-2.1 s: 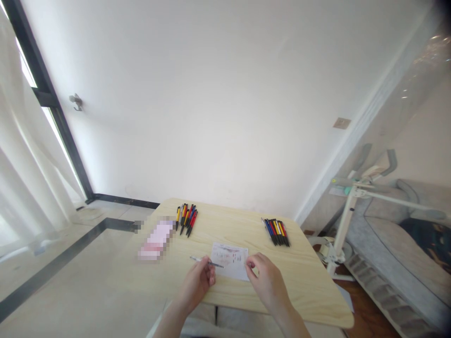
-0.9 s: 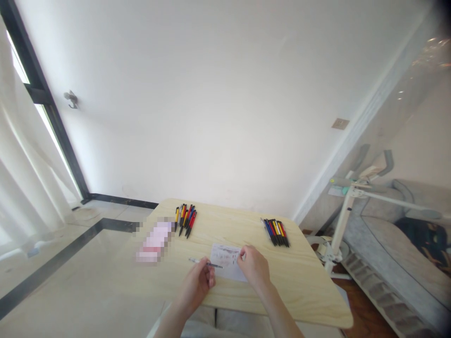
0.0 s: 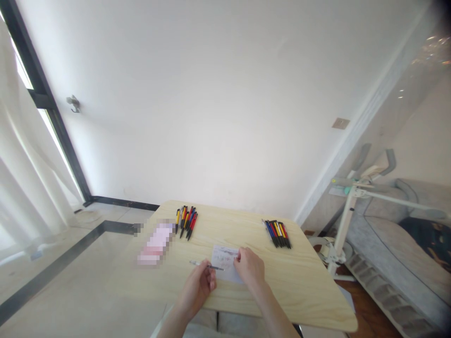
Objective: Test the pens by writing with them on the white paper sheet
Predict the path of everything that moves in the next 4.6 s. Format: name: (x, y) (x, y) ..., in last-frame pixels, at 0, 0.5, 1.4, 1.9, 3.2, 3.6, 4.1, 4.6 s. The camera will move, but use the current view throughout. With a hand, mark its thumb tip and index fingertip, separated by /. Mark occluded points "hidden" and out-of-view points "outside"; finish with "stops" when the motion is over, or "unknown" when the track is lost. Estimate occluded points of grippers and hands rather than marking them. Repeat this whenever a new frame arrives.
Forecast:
slim clear pen with dark tip: (206, 266) (207, 265) (204, 263) (210, 265) (257, 273) (258, 275) stops
left hand: (208, 261)/(210, 268) (209, 261)/(210, 268) (206, 257)/(207, 267) (211, 260)/(211, 273) (220, 272)/(220, 271) (217, 270)/(218, 271) (215, 271)/(214, 272) (227, 262)/(226, 265)
right hand: (240, 258)/(240, 259) (240, 257)/(240, 260) (248, 258)/(249, 261) (222, 278)/(220, 269) (262, 270)/(256, 270) stops

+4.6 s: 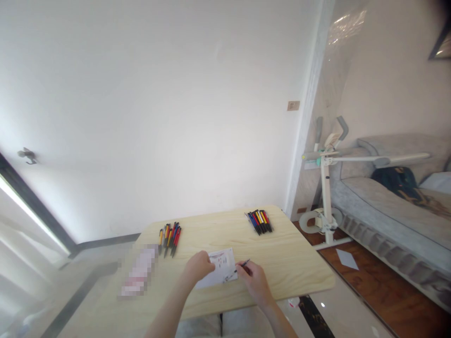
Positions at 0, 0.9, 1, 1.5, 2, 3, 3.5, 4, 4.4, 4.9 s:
slim clear pen with dark tip: (237, 270) (236, 272) (235, 273) (234, 273) (233, 274) (232, 274) (231, 264) (219, 269) (212, 270) (205, 269)
left hand: (209, 267)/(209, 271) (224, 258)/(220, 256) (220, 254)/(216, 255) (151, 246)/(139, 243) (152, 257)/(143, 251) (178, 245)/(181, 242) (211, 267)/(215, 282) (210, 266)/(216, 274) (206, 266)/(210, 269) (200, 267)/(205, 266)
right hand: (238, 265)/(236, 268) (237, 267)/(235, 268) (237, 267)/(234, 269) (237, 269)/(235, 271) (236, 269)/(234, 272) (235, 268)/(233, 271) (234, 262)/(232, 261) (222, 271)/(219, 266) (221, 281)/(220, 265) (229, 256)/(227, 258)

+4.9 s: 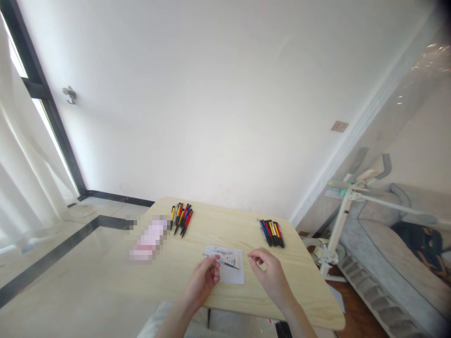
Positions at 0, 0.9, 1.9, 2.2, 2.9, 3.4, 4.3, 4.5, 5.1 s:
thin black pen tube: hidden (231, 266) (238, 268) (239, 269) (248, 269) (241, 261) (233, 263) stops
right hand: (251, 259)/(247, 259) (235, 267)/(233, 272) (244, 268)/(242, 273) (246, 269)/(244, 274) (255, 272)/(252, 275) (247, 266)/(242, 264) (235, 269)/(232, 265) (235, 269)/(232, 264) (232, 268)/(229, 264)

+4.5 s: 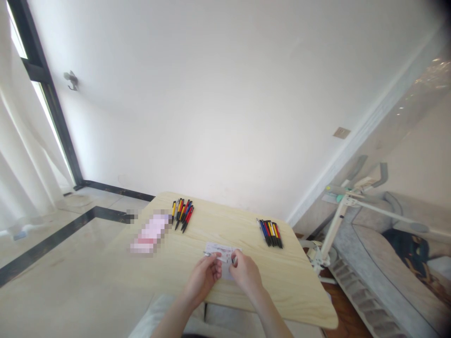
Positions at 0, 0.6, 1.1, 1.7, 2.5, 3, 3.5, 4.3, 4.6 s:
slim clear pen with dark tip: (215, 256) (215, 256) (215, 256) (216, 257) (216, 257) (219, 259) (223, 263) (229, 264) (230, 265)
left hand: (216, 255)/(220, 255) (216, 256)/(220, 255) (216, 255)/(220, 255) (216, 256)/(219, 255) (217, 256)/(220, 255) (221, 258)/(224, 258) (225, 261)/(228, 262) (230, 262)/(220, 248) (231, 261)/(218, 246)
right hand: (235, 266)/(232, 261) (233, 265)/(230, 261) (233, 264)/(232, 264) (234, 275)/(230, 279) (237, 273)/(232, 278) (232, 270)/(231, 266) (232, 272)/(228, 269) (237, 275)/(234, 271) (237, 277)/(234, 271)

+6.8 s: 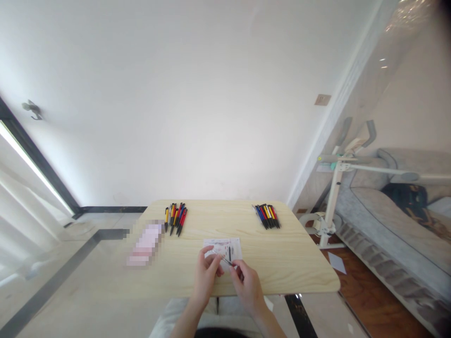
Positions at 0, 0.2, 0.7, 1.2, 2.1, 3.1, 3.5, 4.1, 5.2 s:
left hand: (221, 255)/(214, 249) (222, 256)/(214, 249) (223, 256)/(215, 248) (225, 255)/(217, 246) (218, 248)/(210, 240) (216, 249)/(217, 241) (218, 250)/(219, 244) (225, 249)/(227, 252) (222, 250)/(222, 254)

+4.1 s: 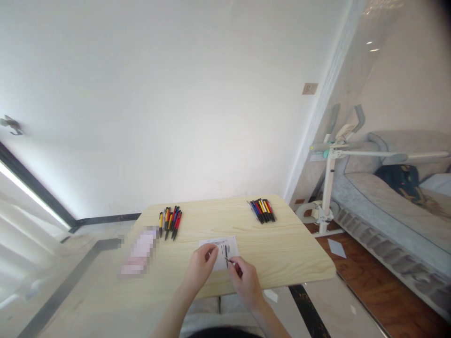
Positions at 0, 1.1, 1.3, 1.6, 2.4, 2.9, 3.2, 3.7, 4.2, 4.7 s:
left hand: (218, 249)/(220, 252) (215, 250)/(216, 255) (206, 249)/(206, 249) (203, 250)/(203, 249) (206, 250)/(208, 247) (217, 246)/(221, 244) (218, 245)/(222, 244) (219, 244)/(222, 246) (219, 247)/(221, 248) (219, 247)/(220, 249)

